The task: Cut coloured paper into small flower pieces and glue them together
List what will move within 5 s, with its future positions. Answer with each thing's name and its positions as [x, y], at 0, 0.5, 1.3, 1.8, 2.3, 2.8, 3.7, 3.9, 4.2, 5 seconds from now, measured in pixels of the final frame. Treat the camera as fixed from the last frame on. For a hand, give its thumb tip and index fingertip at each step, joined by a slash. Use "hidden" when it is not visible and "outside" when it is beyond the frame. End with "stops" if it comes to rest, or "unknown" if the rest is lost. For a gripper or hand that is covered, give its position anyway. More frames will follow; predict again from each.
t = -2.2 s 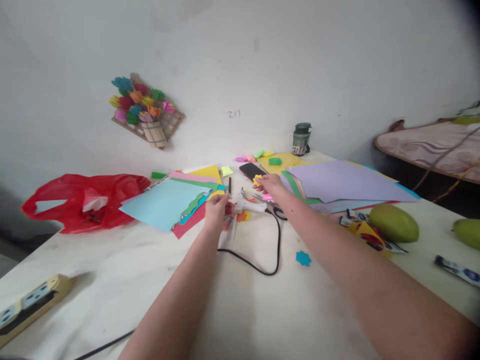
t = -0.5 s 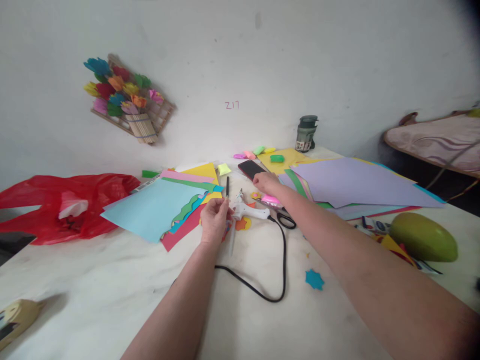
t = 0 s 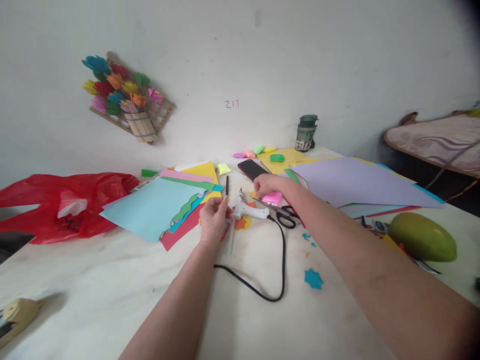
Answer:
blue paper flower with pink centre: hidden hidden hidden hidden [230, 208] [230, 228] [235, 227] [235, 225] [232, 229] [234, 225]
left hand: [229, 197]/[226, 204] [229, 197]/[226, 204] [226, 198]/[224, 199] [228, 190]/[232, 196] [226, 204]/[227, 207] [229, 224]/[224, 221] [236, 231]/[237, 229] [235, 229]/[235, 230] stops
right hand: [258, 198]/[257, 194] [266, 183]/[261, 182] [267, 185]/[263, 183] [256, 180]/[256, 185] [241, 216]/[243, 217] [235, 228]/[234, 229] [235, 221]/[240, 225] [239, 217]/[238, 216] [235, 223]/[232, 224] [239, 216]/[240, 218]

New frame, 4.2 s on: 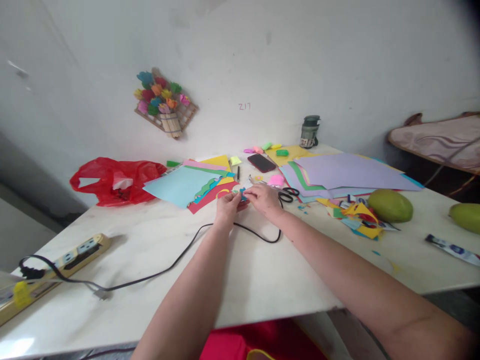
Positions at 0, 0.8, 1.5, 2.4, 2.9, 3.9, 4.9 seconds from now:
left hand: [246, 190]/[246, 197] [245, 190]/[245, 196] [247, 191]/[245, 198] [238, 184]/[244, 197] [243, 189]/[240, 197] stops

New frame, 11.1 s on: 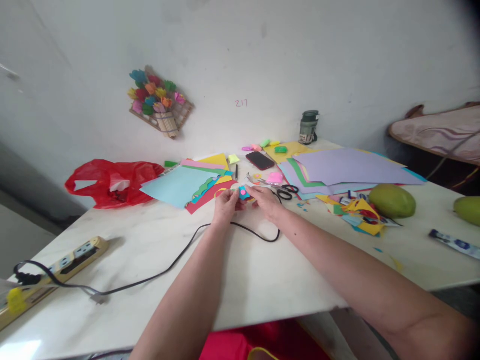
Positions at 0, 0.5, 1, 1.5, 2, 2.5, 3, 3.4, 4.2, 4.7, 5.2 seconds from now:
left hand: [242, 188]/[239, 197] [245, 190]/[242, 198] [240, 187]/[246, 195] [245, 190]/[245, 197] [249, 191]/[248, 198] [249, 192]/[249, 198] [244, 190]/[243, 197] stops

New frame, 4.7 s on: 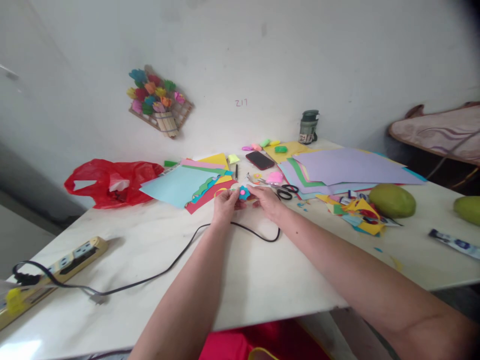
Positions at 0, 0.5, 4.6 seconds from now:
blue paper flower with pink centre: [244, 193] [247, 193] [256, 172]

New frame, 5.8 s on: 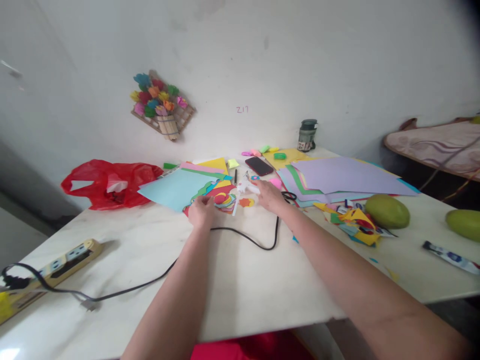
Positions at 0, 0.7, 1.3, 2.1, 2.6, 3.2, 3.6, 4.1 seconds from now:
white hot glue gun: [251, 186] [266, 166] [264, 165] [284, 153] [279, 159] [280, 158] [278, 158] [277, 154]
left hand: [213, 198]/[211, 201] [218, 197]/[216, 198] [260, 194]/[255, 179] [231, 177]/[232, 177] [250, 179]/[246, 177] [246, 176]/[243, 174] [255, 172]/[256, 170] [257, 195]/[254, 184]

